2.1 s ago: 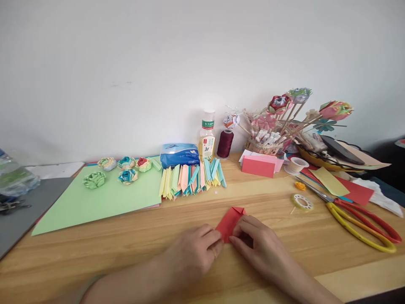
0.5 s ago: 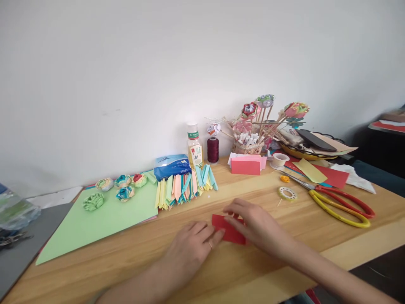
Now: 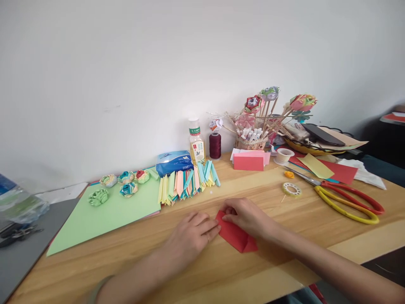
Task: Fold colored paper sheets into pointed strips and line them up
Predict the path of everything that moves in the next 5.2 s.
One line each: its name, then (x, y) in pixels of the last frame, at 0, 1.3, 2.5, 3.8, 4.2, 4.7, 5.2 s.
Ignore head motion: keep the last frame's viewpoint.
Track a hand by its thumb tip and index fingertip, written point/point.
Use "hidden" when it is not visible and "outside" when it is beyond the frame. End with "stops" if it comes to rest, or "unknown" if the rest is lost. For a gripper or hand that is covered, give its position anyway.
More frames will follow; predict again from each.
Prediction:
red paper sheet: (236, 234) (235, 235) (230, 224) (226, 221) stops
left hand: (212, 234)/(222, 227) (208, 232)/(222, 228) (215, 242)/(223, 233) (216, 225)/(217, 233) (215, 226)/(214, 232) (213, 226)/(213, 228) (219, 229)/(235, 231)
right hand: (227, 215)/(222, 217) (225, 224)/(223, 225) (251, 229)/(242, 230) (239, 221)/(243, 227) (240, 220)/(244, 227) (239, 220)/(242, 223) (247, 229)/(235, 228)

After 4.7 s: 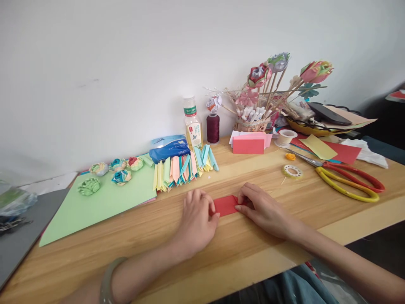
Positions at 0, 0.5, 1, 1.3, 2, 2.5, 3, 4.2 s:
red paper sheet: (225, 205) (226, 204) (228, 207) (226, 188) (226, 208) (226, 211) (225, 208) (223, 205)
left hand: (213, 211)/(212, 213) (219, 214)/(235, 215) (204, 218)/(219, 217) (220, 209)/(217, 198) (226, 204)/(233, 196) (215, 213)/(216, 214) (214, 214)/(217, 208) (212, 210)/(216, 205)
right hand: (239, 204)/(242, 207) (248, 213)/(235, 212) (262, 222)/(243, 214) (254, 248)/(237, 245) (248, 236)/(234, 235) (244, 213)/(233, 210) (239, 211)/(234, 210) (237, 206)/(234, 208)

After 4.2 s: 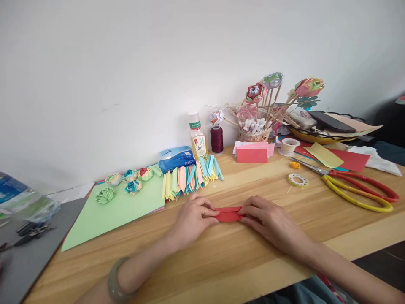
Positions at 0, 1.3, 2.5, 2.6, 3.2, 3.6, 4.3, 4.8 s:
left hand: (218, 219)/(222, 215) (215, 214)/(217, 208) (223, 232)/(228, 223) (222, 233)/(228, 224) (219, 237)/(227, 224) (220, 236)/(228, 224) (219, 237)/(229, 224) (211, 234)/(223, 228)
right hand: (242, 215)/(240, 217) (243, 211)/(240, 210) (236, 208)/(234, 216) (236, 208)/(235, 216) (235, 207)/(235, 216) (236, 209)/(236, 213) (244, 248)/(226, 215) (252, 233)/(233, 213)

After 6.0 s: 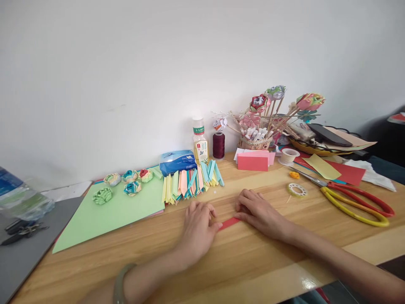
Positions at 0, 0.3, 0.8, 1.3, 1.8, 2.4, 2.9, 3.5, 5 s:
red paper sheet: (228, 223) (227, 220) (226, 221) (236, 251) (257, 261) (256, 194) (201, 174) stops
red paper sheet: (252, 163) (252, 163) (252, 163) (252, 163) (252, 163) (252, 163) (252, 163) (253, 160) (239, 242)
left hand: (217, 222)/(217, 220) (214, 223)/(214, 219) (218, 224)/(220, 226) (236, 248)/(233, 255) (240, 262)/(242, 264) (188, 186)/(199, 185) (202, 189)/(200, 177) (211, 194)/(208, 181) (225, 251)/(228, 260)
right hand: (235, 212)/(240, 214) (243, 208)/(250, 211) (238, 218)/(236, 220) (244, 251)/(242, 261) (276, 266)/(260, 272) (273, 196)/(264, 198) (231, 159)/(228, 163) (258, 158)/(257, 153) (257, 240)/(252, 245)

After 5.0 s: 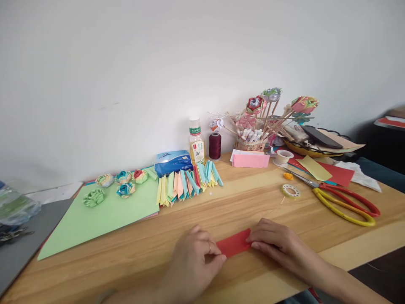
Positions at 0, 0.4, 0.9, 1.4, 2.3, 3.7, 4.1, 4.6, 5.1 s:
red paper sheet: (234, 244) (236, 242) (234, 241) (231, 240) (233, 240) (226, 212) (231, 206) (219, 216) (228, 205)
left hand: (220, 254)/(223, 263) (216, 247)/(221, 253) (214, 247)/(222, 255) (213, 244)/(218, 252) (210, 244)/(217, 248) (192, 216)/(208, 207) (224, 229)/(228, 208) (210, 233)/(215, 217) (225, 215)/(226, 211)
right hand: (252, 242)/(246, 246) (251, 241)/(247, 231) (251, 234)/(248, 224) (252, 233)/(250, 233) (251, 232)/(249, 228) (231, 224)/(226, 203) (230, 237)/(225, 203) (233, 241)/(224, 203) (230, 242)/(224, 204)

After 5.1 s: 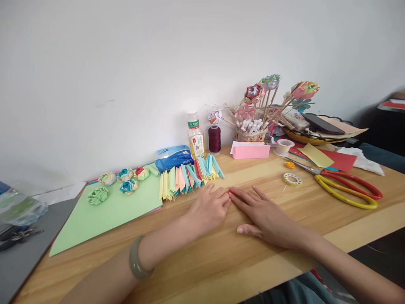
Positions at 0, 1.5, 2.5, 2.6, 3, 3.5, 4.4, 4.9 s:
red paper sheet: (230, 194) (224, 201) (222, 215) (227, 219) (237, 213) (236, 213) (235, 209) (235, 209)
left hand: (228, 206)/(229, 202) (210, 218)/(218, 217) (213, 210)/(215, 213) (221, 209)/(223, 214) (230, 231)/(229, 232) (226, 236)/(225, 239) (228, 238)/(232, 231) (230, 233)/(230, 237)
right hand: (234, 231)/(226, 196) (244, 197)/(236, 189) (245, 224)/(230, 225) (243, 225)/(232, 228) (245, 222)/(247, 229) (240, 230)/(239, 236) (237, 222)/(241, 230) (240, 220)/(241, 226)

